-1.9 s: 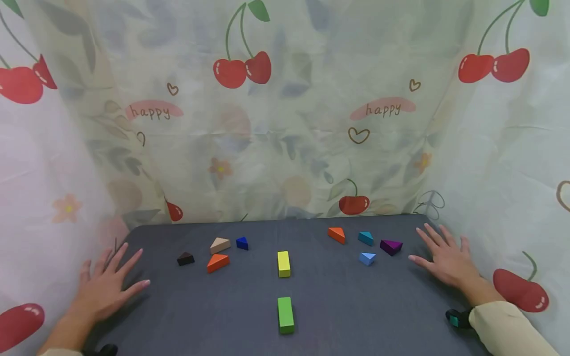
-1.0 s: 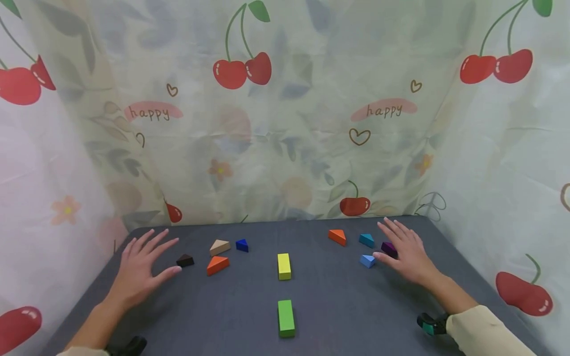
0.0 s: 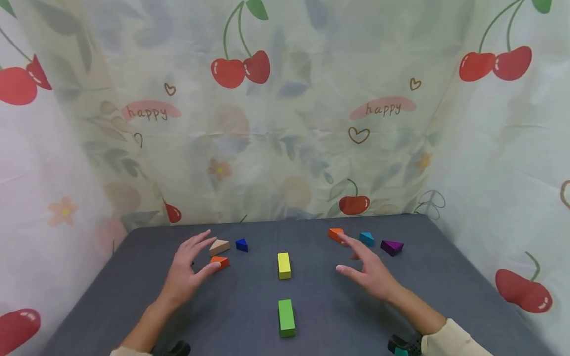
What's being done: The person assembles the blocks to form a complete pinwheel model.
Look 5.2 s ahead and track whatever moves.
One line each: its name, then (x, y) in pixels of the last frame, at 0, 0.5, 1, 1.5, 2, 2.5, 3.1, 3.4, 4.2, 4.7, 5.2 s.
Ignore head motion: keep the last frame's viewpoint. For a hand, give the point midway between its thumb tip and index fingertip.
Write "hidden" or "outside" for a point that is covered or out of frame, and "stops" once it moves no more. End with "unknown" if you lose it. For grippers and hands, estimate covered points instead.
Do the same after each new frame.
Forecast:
green rectangular block: (286, 317) (286, 317) (286, 317) (286, 317) (286, 318) (286, 318) (295, 293) (296, 291) (294, 298) (290, 299) (290, 299)
left hand: (220, 248) (247, 249) (268, 253) (280, 257) (282, 258) (283, 259) (282, 262) stops
right hand: (335, 248) (316, 263) (297, 285) (289, 304) (286, 308) (287, 307) (295, 288) (297, 285) (296, 291) stops

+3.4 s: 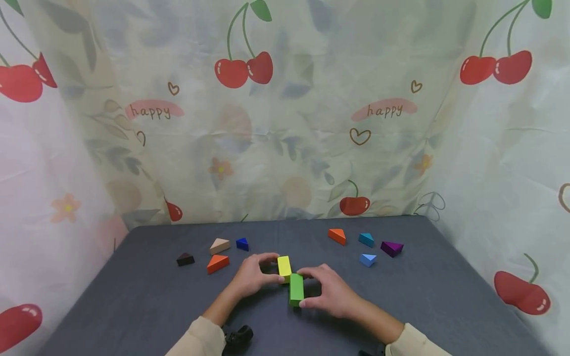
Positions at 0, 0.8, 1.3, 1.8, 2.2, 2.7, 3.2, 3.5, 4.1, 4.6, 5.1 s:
left hand: (283, 263) (284, 266) (285, 266) (285, 264) (293, 275) (294, 280) stops
right hand: (297, 284) (296, 290) (293, 291) (292, 291) (293, 290) (296, 291) (304, 280) (312, 267) (335, 245) (352, 246) (361, 253)

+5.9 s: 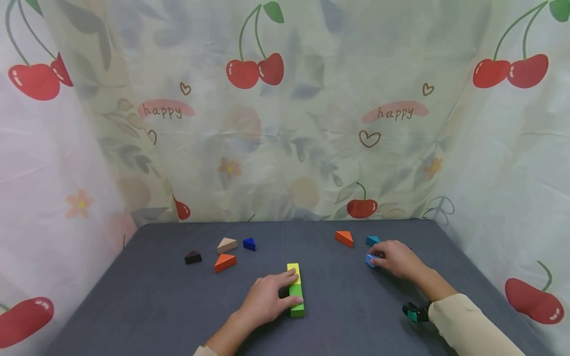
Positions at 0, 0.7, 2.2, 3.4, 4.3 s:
light blue triangular block: (371, 260) (355, 249) (304, 249) (294, 259) (290, 260)
right hand: (366, 257) (351, 247) (302, 248) (295, 256) (292, 257)

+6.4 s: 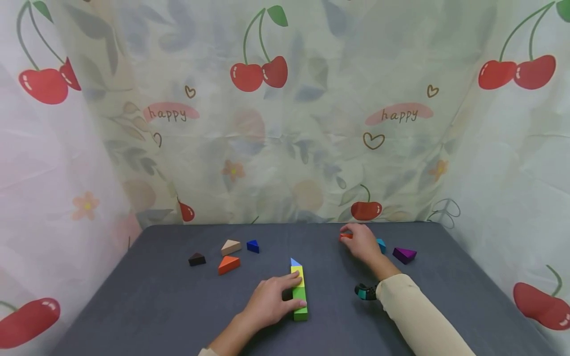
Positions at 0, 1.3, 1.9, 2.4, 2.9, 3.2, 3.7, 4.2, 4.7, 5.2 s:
orange triangular block: (346, 236) (345, 246) (342, 248) (333, 241) (320, 239) (311, 244) (304, 253) (302, 258) stops
right hand: (338, 233) (345, 243) (341, 245) (331, 240) (318, 239) (309, 244) (302, 252) (301, 254) stops

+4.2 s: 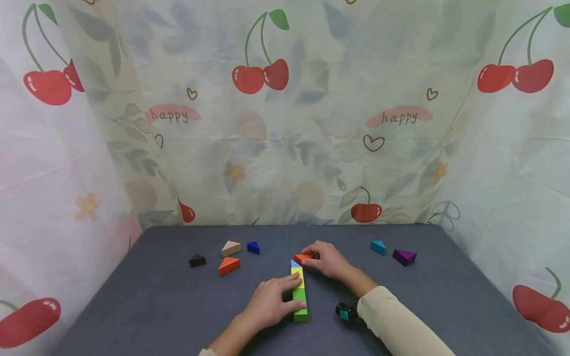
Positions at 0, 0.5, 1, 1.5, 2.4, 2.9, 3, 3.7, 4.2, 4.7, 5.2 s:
teal triangular block: (379, 246) (379, 246) (379, 246) (379, 246) (379, 246) (379, 246) (379, 246) (378, 246) (377, 249) (366, 243) (344, 235)
right hand: (301, 255) (300, 256) (299, 257) (301, 255) (329, 237) (355, 240) (359, 240) (369, 244) (373, 245) (364, 239) (341, 233)

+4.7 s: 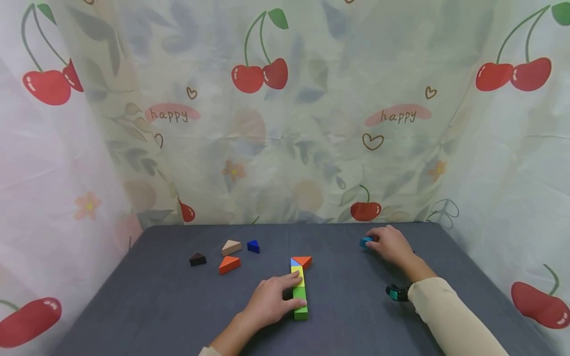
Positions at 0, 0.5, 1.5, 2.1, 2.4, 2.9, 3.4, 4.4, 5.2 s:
teal triangular block: (366, 241) (343, 233) (304, 244) (298, 247) (297, 251) stops
right hand: (363, 238) (341, 231) (303, 240) (300, 240) (297, 243) (296, 246) (297, 247) (323, 228) (367, 232)

